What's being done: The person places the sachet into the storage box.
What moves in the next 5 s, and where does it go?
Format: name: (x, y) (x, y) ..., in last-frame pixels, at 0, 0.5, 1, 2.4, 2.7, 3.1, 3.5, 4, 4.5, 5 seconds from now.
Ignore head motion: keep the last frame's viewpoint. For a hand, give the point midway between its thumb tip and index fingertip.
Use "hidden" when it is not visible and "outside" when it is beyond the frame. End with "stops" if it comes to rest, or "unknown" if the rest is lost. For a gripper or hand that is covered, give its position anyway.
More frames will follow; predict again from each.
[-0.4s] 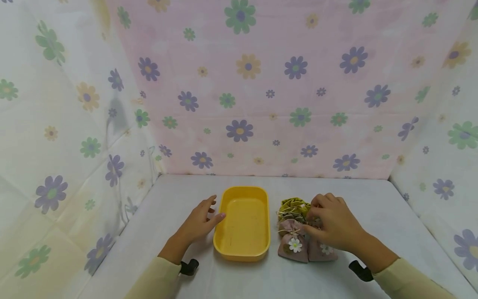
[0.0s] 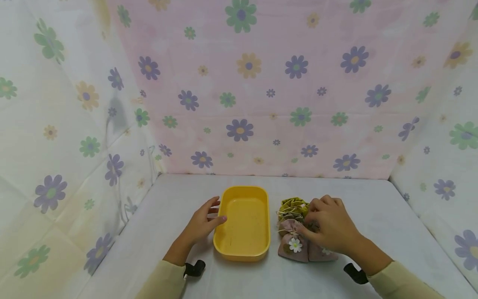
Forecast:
pink sachet with white flower: (294, 243) (294, 243) (293, 243) (286, 236) (284, 230) (283, 223) (274, 216) (264, 209) (252, 201) (244, 201)
right hand: (296, 231) (290, 227) (286, 228) (283, 221) (279, 215) (276, 208) (270, 202) (258, 195) (247, 187) (237, 187)

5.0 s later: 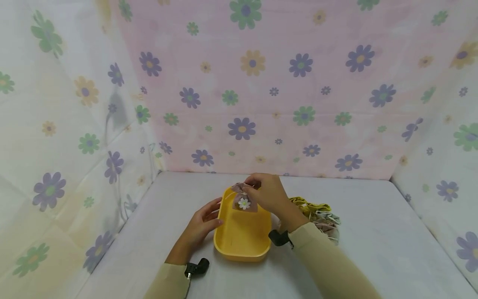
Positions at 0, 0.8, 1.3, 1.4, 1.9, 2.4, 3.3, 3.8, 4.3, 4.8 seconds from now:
right hand: (238, 187) (233, 189) (232, 190) (232, 190) (235, 189) (245, 187) (266, 191) (285, 198) (303, 206) (311, 215)

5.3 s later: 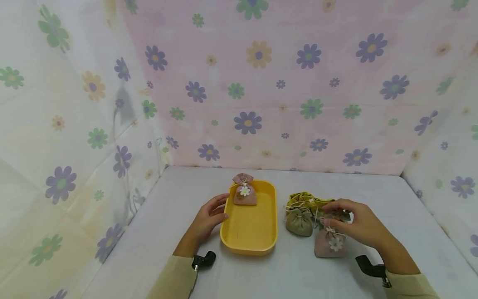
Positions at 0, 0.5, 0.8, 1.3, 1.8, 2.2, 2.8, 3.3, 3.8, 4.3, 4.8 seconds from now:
pink sachet with white flower: (330, 242) (330, 242) (330, 242) (331, 244) (331, 244) (331, 244) (326, 240) (322, 234) (313, 233) (306, 236) (299, 229)
right hand: (319, 214) (321, 218) (323, 221) (323, 222) (324, 223) (323, 224) (322, 220) (318, 216) (310, 213) (301, 210) (291, 204)

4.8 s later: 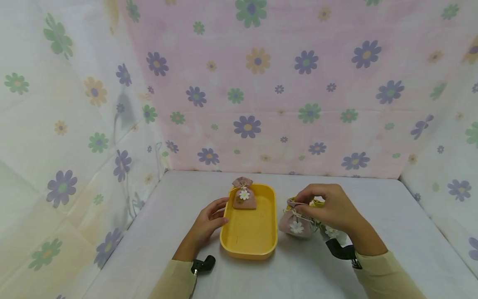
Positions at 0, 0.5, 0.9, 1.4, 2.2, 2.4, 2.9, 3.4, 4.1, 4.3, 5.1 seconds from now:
pink sachet with white flower: (297, 223) (287, 216) (279, 210) (271, 204) (265, 197) (265, 194) (266, 193) (265, 195) (265, 199) stops
right hand: (291, 206) (280, 199) (272, 194) (265, 187) (257, 181) (258, 177) (259, 177) (258, 179) (260, 182) stops

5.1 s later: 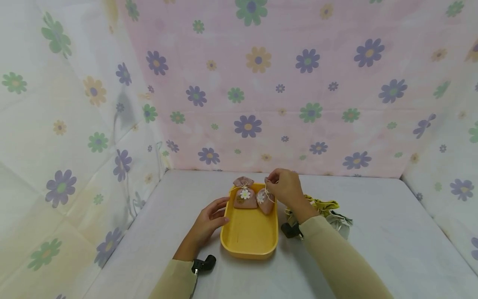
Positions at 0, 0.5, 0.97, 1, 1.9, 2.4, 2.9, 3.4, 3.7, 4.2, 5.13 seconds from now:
right hand: (262, 182) (261, 182) (263, 183) (263, 183) (284, 189) (293, 192) (296, 197) (293, 206) (294, 211) (294, 215) (294, 218)

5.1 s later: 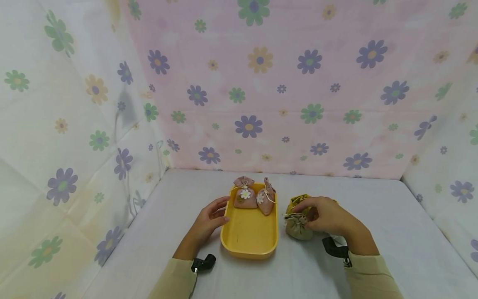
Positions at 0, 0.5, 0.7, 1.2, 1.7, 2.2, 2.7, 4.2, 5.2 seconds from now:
olive green sachet: (299, 227) (299, 226) (299, 227) (300, 227) (298, 228) (297, 228) (296, 225) (285, 211) (265, 204)
right hand: (294, 218) (292, 217) (292, 217) (293, 218) (293, 218) (293, 217) (293, 214) (281, 199) (259, 193)

